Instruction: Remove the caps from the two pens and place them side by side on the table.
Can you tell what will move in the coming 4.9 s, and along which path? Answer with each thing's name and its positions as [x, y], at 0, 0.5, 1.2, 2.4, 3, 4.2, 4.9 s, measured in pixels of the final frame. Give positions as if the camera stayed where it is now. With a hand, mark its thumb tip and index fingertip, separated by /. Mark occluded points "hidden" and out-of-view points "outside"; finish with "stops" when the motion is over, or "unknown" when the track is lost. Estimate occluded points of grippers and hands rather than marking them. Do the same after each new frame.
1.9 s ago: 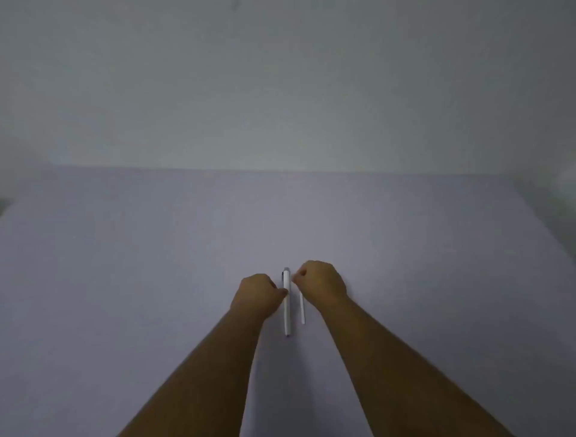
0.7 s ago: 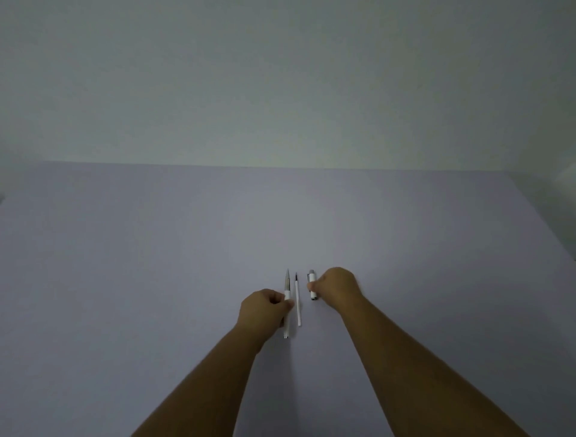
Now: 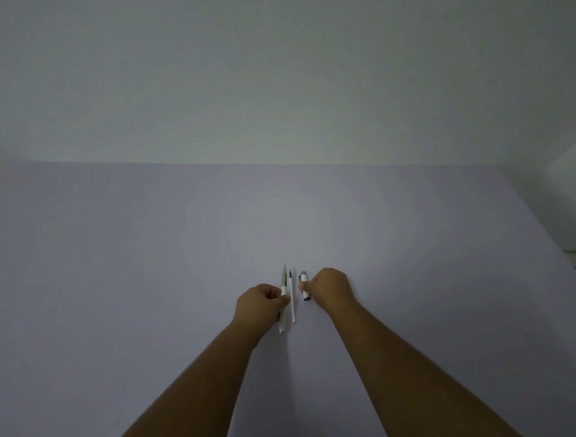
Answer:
white pen barrel: [284, 309] [287, 299] [292, 300] [300, 303] [299, 301] [300, 296] [285, 312]
silver pen tip section: [284, 276] [294, 264] [301, 260] [309, 261] [307, 261] [314, 230] [318, 295]
clear refill with black ink: hidden hidden hidden hidden hidden [306, 259] [285, 276]
left hand: [286, 294]/[283, 298] [292, 284]/[292, 291] [297, 280]/[299, 291] [305, 283]/[306, 297] [304, 284]/[306, 294] [303, 279]/[307, 264] [287, 298]/[288, 283]
right hand: [300, 281]/[315, 291] [282, 259]/[290, 269] [291, 260]/[296, 263] [300, 260]/[299, 257] [299, 263]/[298, 257] [320, 229]/[303, 218] [322, 292]/[320, 295]

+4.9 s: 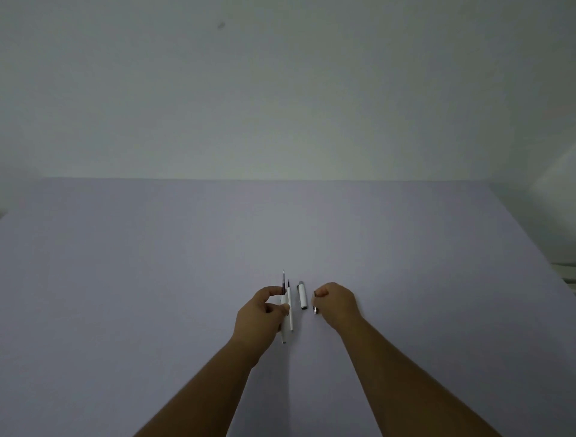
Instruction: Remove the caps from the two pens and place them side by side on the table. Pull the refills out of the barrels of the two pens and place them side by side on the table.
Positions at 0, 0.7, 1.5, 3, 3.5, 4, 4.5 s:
white pen barrel: [284, 318] [285, 322] [295, 312] [262, 315] [258, 318] [275, 305] [289, 302]
white pen refill: [291, 305] [291, 305] [291, 305] [289, 284] [285, 291] [299, 273] [299, 288]
clear refill with black ink: [284, 284] [285, 288] [322, 255] [326, 300] stops
left hand: [285, 305]/[287, 291] [287, 309]/[287, 295] [301, 299]/[300, 286] [266, 301]/[260, 297] [262, 305]/[256, 301] [277, 306]/[274, 300] [291, 303]/[289, 296]
right hand: [320, 301]/[317, 304] [312, 293]/[315, 299] [331, 242]/[327, 243] [293, 299]/[293, 293] [284, 291]/[286, 295] [301, 271]/[298, 277] [306, 275]/[302, 281]

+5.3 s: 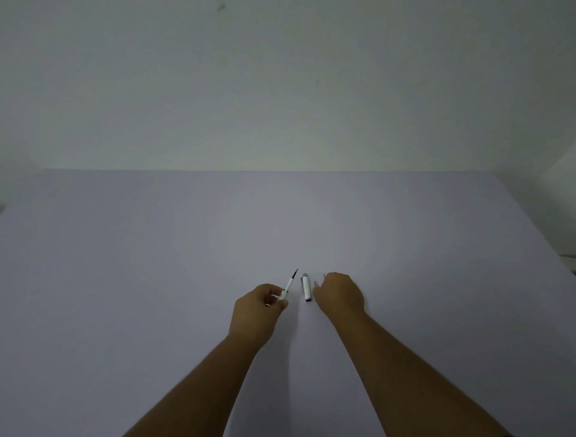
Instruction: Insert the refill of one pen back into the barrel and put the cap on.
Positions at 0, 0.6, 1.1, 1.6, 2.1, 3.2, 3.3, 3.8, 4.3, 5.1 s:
white pen barrel: [282, 297] [292, 291] [299, 293] [303, 290] [306, 284] [315, 275] [312, 273] [314, 274] [311, 271] [308, 272]
silver pen tip section: [317, 287] [319, 257] [318, 268] [316, 276] [320, 272] [333, 262] [329, 259] [331, 260] [327, 258] [321, 257]
white pen refill: [290, 282] [302, 279] [308, 288] hidden hidden hidden hidden hidden hidden hidden
left hand: [284, 298]/[282, 293] [295, 292]/[294, 287] [301, 294]/[301, 289] [302, 290]/[303, 286] [305, 282]/[304, 277] [315, 273]/[310, 267] [313, 271]/[308, 265] [314, 270]/[308, 265] [312, 268]/[307, 263] [309, 272]/[304, 267]
right hand: [318, 281]/[324, 290] [322, 255]/[316, 261] [321, 267]/[315, 262] [314, 274]/[312, 276] [310, 256]/[311, 270] [314, 252]/[336, 272] [319, 253]/[317, 258] [313, 252]/[333, 269] [314, 250]/[319, 261] [311, 255]/[307, 258]

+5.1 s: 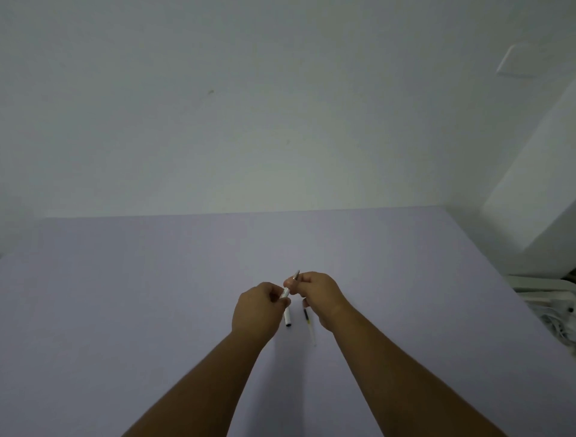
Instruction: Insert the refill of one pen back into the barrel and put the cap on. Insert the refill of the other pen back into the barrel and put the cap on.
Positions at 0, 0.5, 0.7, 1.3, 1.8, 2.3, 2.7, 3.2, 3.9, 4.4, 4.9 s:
white pen barrel: [284, 296] [265, 321] [257, 327] [256, 328] [270, 334] [280, 328] [282, 329] [280, 331] [287, 342] stops
white pen cap: [287, 316] [287, 316] [285, 313] [286, 280] [294, 281] [294, 292] [296, 292] [288, 295] [285, 310] stops
silver pen tip section: [293, 280] [276, 291] [264, 296] [266, 299] [283, 303] hidden hidden hidden hidden hidden hidden
left hand: [285, 295]/[281, 292] [272, 311]/[271, 312] [262, 317]/[262, 318] [263, 319]/[262, 319] [277, 326]/[277, 324] [288, 317]/[286, 317] [289, 318]/[288, 316] [285, 321]/[284, 320] [289, 331]/[283, 328] stops
right hand: [286, 280]/[283, 283] [275, 287]/[278, 295] [281, 284]/[280, 296] [286, 278]/[284, 278] [293, 279]/[289, 279] [291, 292]/[289, 293] [291, 292]/[290, 295] [301, 290]/[299, 297] [309, 331]/[307, 326] [305, 329]/[305, 326] [304, 332]/[304, 329]

